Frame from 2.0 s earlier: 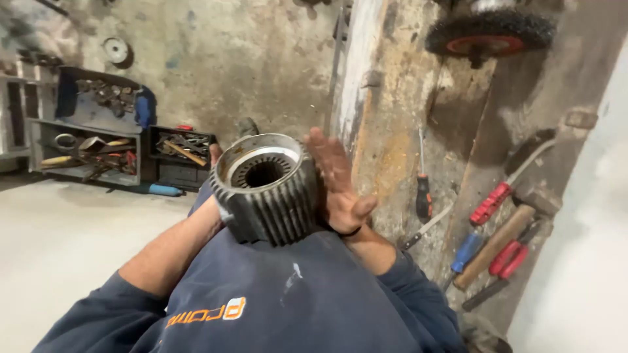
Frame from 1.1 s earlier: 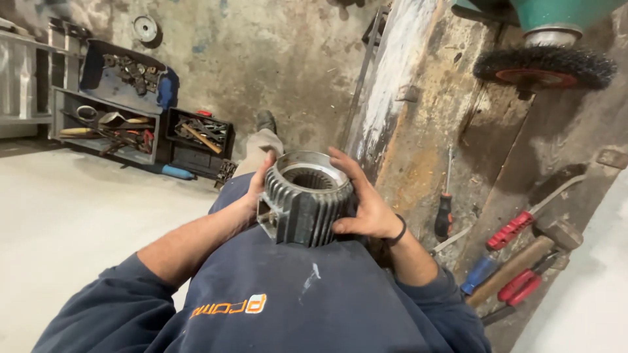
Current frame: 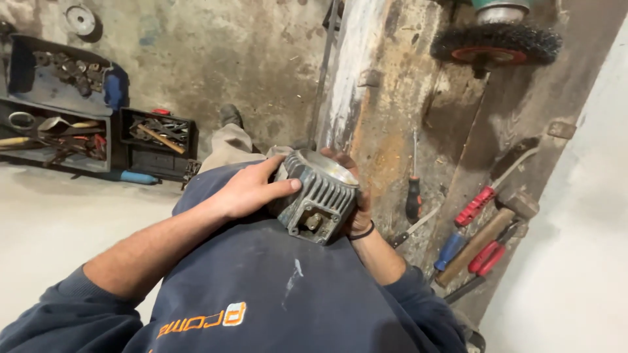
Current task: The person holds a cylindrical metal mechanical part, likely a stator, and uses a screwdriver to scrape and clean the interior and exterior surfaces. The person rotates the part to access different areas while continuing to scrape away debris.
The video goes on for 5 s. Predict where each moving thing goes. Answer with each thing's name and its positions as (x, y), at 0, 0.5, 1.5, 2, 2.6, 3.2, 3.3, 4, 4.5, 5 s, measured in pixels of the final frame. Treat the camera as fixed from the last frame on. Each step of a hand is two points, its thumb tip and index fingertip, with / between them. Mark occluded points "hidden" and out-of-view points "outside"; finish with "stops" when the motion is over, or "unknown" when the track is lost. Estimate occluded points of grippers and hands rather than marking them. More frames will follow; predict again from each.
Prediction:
finned metal stator housing: (316, 196) (314, 193) (101, 145) (108, 140) (191, 165) (205, 163) (204, 163) (197, 164) (196, 160) (168, 157)
black and orange screwdriver: (414, 179) (414, 179) (414, 179) (411, 191) (358, 244) (259, 212) (265, 201) (279, 179) (287, 180) (245, 224)
left hand: (296, 183)/(287, 155) (294, 182)/(286, 152) (118, 58)/(209, 90) (129, 73)/(181, 121) (226, 114)/(242, 150) (238, 109)/(252, 146) (238, 109)/(251, 147) (231, 109)/(243, 144) (226, 101)/(241, 136) (174, 87)/(210, 114)
right hand: (368, 194)/(338, 154) (375, 186)/(333, 151) (145, 137)/(150, 119) (400, 205)/(420, 210) (432, 287)/(415, 262) (286, 251)/(286, 212) (304, 225)/(294, 191) (339, 175)/(309, 153) (348, 182)/(315, 157) (321, 259)/(288, 233)

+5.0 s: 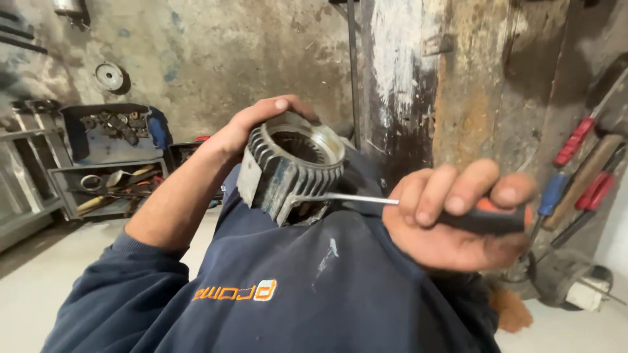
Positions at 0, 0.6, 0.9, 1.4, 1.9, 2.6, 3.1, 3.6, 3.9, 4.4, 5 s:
black and orange screwdriver: (420, 206) (400, 252) (390, 254) (402, 250) (411, 244) (400, 253) (402, 261) (385, 261) (374, 252) (379, 247) (413, 264)
left hand: (284, 102)/(312, 118) (268, 107)/(299, 115) (266, 110)/(297, 118) (264, 111)/(297, 117) (262, 112)/(294, 119) (265, 115)/(297, 122) (268, 114)/(299, 121) (284, 108)/(307, 120) (284, 105)/(306, 118) (284, 104)/(306, 115) (278, 111)/(304, 116)
right hand: (531, 216)/(496, 201) (443, 323)/(450, 284) (431, 321)/(437, 296) (436, 308)/(466, 285) (453, 312)/(465, 271) (435, 324)/(445, 291) (444, 324)/(458, 302) (463, 323)/(444, 311) (392, 312)/(426, 300) (441, 305)/(437, 289) (525, 302)/(495, 290)

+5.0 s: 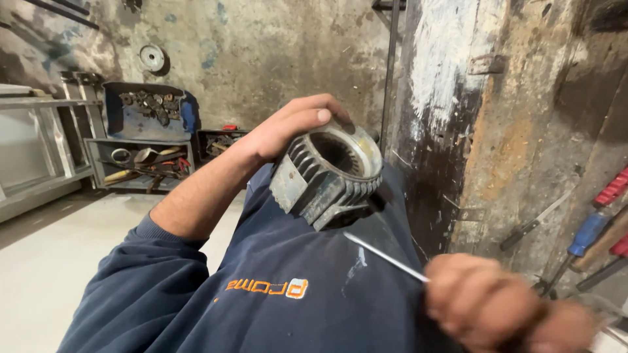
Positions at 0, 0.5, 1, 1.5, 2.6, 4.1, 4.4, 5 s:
finned metal stator housing: (326, 176) (328, 196) (341, 211) (333, 199) (325, 204) (332, 203) stops
black and orange screwdriver: (446, 290) (494, 274) (447, 253) (454, 239) (472, 216) (465, 211) (453, 209) (439, 207)
left hand: (324, 115)/(346, 122) (305, 174)/(363, 152) (328, 187)/(393, 169) (351, 154)/(397, 155) (366, 157)/(397, 156) (378, 155)/(401, 154) stops
right hand: (571, 352)/(540, 335) (622, 346)/(582, 328) outside/(498, 327) (564, 346)/(504, 290) (620, 309)/(529, 253) (610, 288)/(518, 245) (587, 283)/(500, 236) (567, 278)/(487, 239)

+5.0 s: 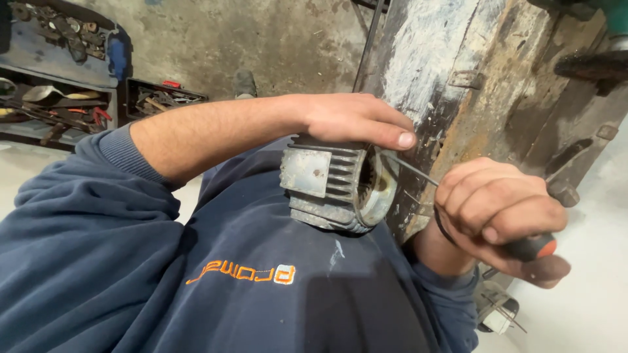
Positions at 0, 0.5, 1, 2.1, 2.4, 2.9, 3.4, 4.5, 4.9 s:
finned metal stator housing: (339, 184) (337, 185) (338, 182) (334, 182) (334, 182) (336, 183) (337, 183) (360, 179) (357, 191)
black and orange screwdriver: (463, 199) (457, 203) (453, 201) (460, 194) (469, 187) (476, 196) (473, 197) (445, 233) (445, 218)
left hand: (407, 142)/(408, 145) (407, 139)/(411, 140) (408, 136)/(405, 145) (403, 135)/(403, 140) (401, 136)/(400, 140) (416, 150)/(391, 141) (411, 152)/(394, 136) (372, 114)/(392, 148) (410, 139)/(402, 174)
right hand: (582, 264)/(503, 230) (558, 271)/(487, 238) (554, 285)/(482, 237) (566, 259)/(502, 220) (584, 244)/(516, 208) (586, 239)/(525, 212) (581, 239)/(521, 214) (552, 328)/(491, 297) (553, 328)/(476, 286)

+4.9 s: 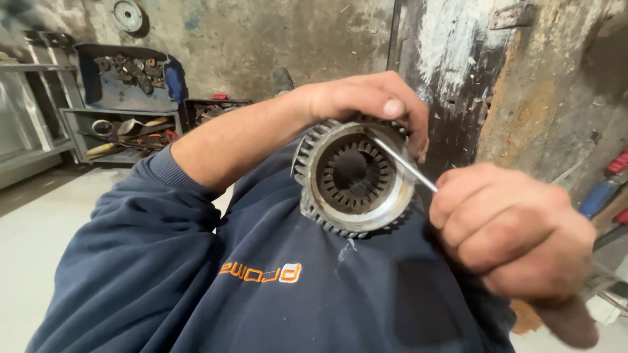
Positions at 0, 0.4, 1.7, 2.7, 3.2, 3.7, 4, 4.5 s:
black and orange screwdriver: (446, 198) (451, 194) (446, 206) (418, 246) (414, 245) (408, 230) (408, 219) (418, 201)
left hand: (397, 112)/(409, 150) (404, 131)/(423, 165) (410, 139)/(415, 169) (445, 155)/(427, 160) (446, 161)/(425, 164) (425, 150)/(414, 162) (416, 125)/(433, 151) (406, 121)/(417, 138)
right hand: (583, 331)/(494, 275) (618, 305)/(522, 270) (497, 300)/(495, 283) (405, 287)/(421, 310) (398, 284)/(418, 313) (426, 328)/(440, 313) (420, 306)/(434, 290) (441, 253)/(450, 221)

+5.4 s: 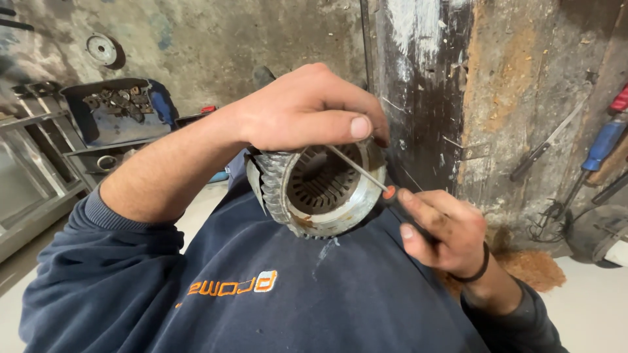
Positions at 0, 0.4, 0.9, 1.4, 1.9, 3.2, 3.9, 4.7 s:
finned metal stator housing: (316, 184) (319, 182) (327, 182) (331, 176) (334, 175) (335, 180) (337, 182) (329, 188)
black and orange screwdriver: (390, 193) (394, 191) (400, 189) (406, 182) (426, 177) (431, 167) (401, 191) (382, 236)
left hand: (366, 131)/(380, 137) (370, 127)/(383, 133) (383, 127)/(390, 132) (386, 121)/(394, 129) (397, 134)/(399, 149) (404, 154)/(415, 159) (411, 151)/(395, 145) (369, 174)/(369, 156)
right hand: (404, 223)/(402, 194) (409, 221)/(406, 193) (412, 218)/(407, 196) (417, 211)/(414, 191) (440, 210)/(433, 187) (454, 197)/(442, 175) (437, 209)/(412, 192) (417, 261)/(392, 244)

